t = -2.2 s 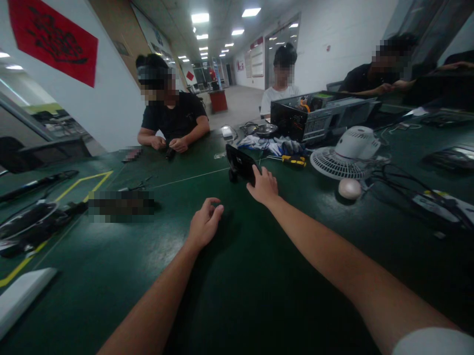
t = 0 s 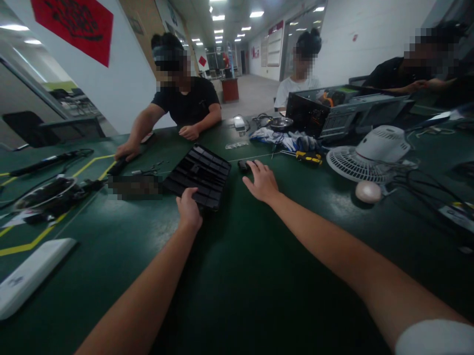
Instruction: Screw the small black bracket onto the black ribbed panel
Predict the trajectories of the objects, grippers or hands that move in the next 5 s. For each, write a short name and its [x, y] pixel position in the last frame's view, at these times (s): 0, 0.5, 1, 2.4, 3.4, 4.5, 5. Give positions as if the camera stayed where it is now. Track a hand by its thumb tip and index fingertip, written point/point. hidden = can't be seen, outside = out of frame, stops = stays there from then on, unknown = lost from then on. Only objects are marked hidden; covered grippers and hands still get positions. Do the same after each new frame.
black glossy rectangular panel: [199, 177] [201, 181] [223, 194] [236, 228] [245, 213] stops
small black bracket: [244, 168] [249, 172] [281, 168] [262, 184] [244, 192] [247, 204] [245, 188]
left hand: [195, 189]/[193, 186] [188, 187]/[199, 183] [198, 195]/[206, 194] [188, 243]/[221, 222] [227, 238]/[230, 215] stops
right hand: [242, 178]/[244, 163] [245, 175]/[250, 169] [291, 158]/[279, 159] [266, 189]/[264, 174] [255, 202]/[238, 188] [248, 217]/[249, 209] [243, 200]/[236, 186]

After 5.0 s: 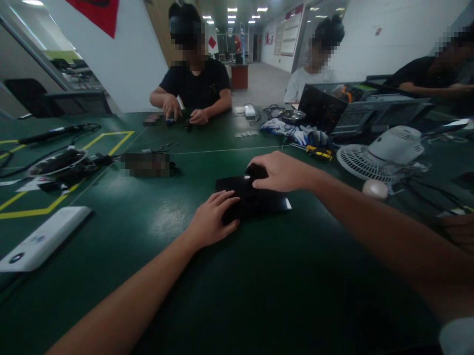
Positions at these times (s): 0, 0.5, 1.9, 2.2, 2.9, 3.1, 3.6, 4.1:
small black bracket: [256, 174] [256, 184] [256, 180] [255, 179] hidden hidden hidden hidden
left hand: [236, 220]/[240, 199] [237, 220]/[241, 199] [236, 220]/[239, 200] [235, 219]/[239, 200] [250, 215]/[258, 175] [247, 213]/[264, 177] [247, 204]/[263, 169] [242, 201]/[258, 162]
right hand: [254, 184]/[247, 170] [263, 202]/[241, 175] [254, 191]/[256, 190] [250, 192]/[252, 190] [279, 173]/[275, 169] [284, 182]/[271, 176] [277, 197]/[265, 180] [270, 192]/[263, 184]

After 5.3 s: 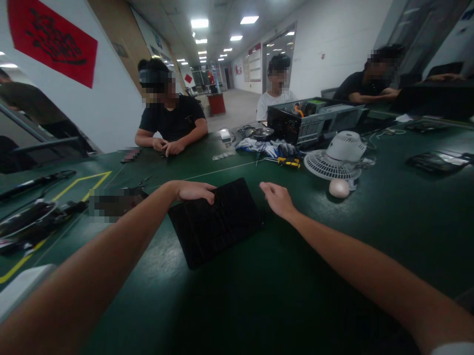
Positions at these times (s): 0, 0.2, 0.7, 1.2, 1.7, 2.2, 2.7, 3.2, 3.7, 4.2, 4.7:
small silver screw: hidden hidden hidden hidden hidden [192, 211] [197, 207] [204, 203] [206, 204] hidden hidden
left hand: [214, 204]/[222, 201] [212, 203]/[223, 192] [163, 207]/[159, 202] [160, 211]/[170, 209] [167, 213]/[174, 210] [195, 222]/[193, 214] [197, 222]/[202, 222] [196, 221]/[199, 218] stops
right hand: [261, 185]/[260, 192] [277, 180]/[279, 172] [276, 168]/[279, 163] [281, 170]/[283, 170] [275, 188]/[270, 183] [215, 215]/[215, 207] [216, 208]/[217, 207] [215, 204]/[216, 203] [219, 203]/[215, 203] [216, 206]/[218, 207] [213, 204]/[226, 207]

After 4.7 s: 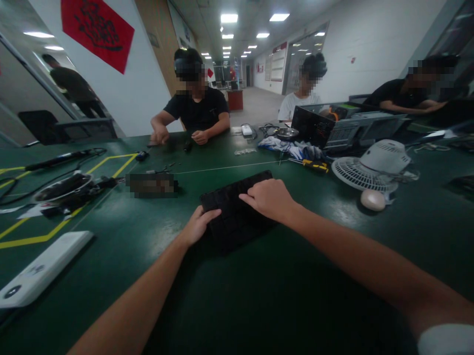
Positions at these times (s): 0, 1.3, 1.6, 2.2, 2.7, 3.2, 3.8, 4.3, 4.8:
black glossy rectangular panel: [241, 211] [240, 210] [246, 209] [242, 199] [242, 191] stops
small silver screw: hidden [245, 192] [245, 192] [245, 192] [245, 192] [246, 175] stops
yellow and black screwdriver: [312, 165] [302, 176] [300, 177] [302, 150] [284, 169] [270, 166] [268, 169] stops
left hand: [223, 210]/[225, 208] [224, 209]/[219, 203] [233, 212]/[225, 200] [228, 204]/[219, 193] [229, 194]/[221, 187] stops
right hand: [240, 196]/[250, 201] [301, 179]/[305, 176] [300, 180]/[302, 177] [300, 159]/[298, 148] [290, 167]/[284, 166] [278, 168]/[270, 168] [277, 168]/[268, 170] [277, 167]/[268, 173] [275, 168]/[266, 174]

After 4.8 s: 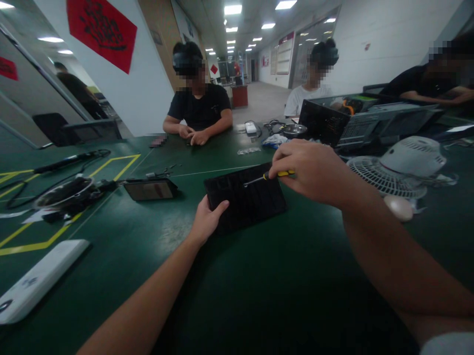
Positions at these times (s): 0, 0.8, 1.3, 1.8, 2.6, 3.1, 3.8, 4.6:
yellow and black screwdriver: [270, 176] [269, 177] [270, 179] [273, 175] [270, 176] [270, 176] [273, 179] [283, 172]
right hand: [281, 173]/[271, 181] [282, 176]/[270, 180] [275, 178]/[271, 178] [283, 175]/[277, 171] [277, 178]/[271, 174] [278, 178]/[271, 174] [278, 170]/[280, 174] [290, 173]/[290, 168]

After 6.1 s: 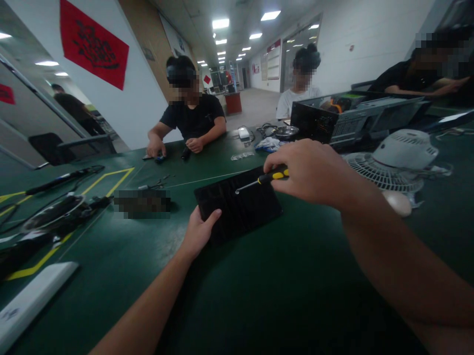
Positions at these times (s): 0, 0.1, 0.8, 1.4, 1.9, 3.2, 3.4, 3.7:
right hand: [274, 180]/[266, 174] [273, 180]/[265, 175] [273, 180]/[264, 175] [271, 182]/[264, 176] [269, 181]/[263, 177] [277, 179]/[278, 174] [271, 180]/[275, 176] [268, 180]/[274, 176]

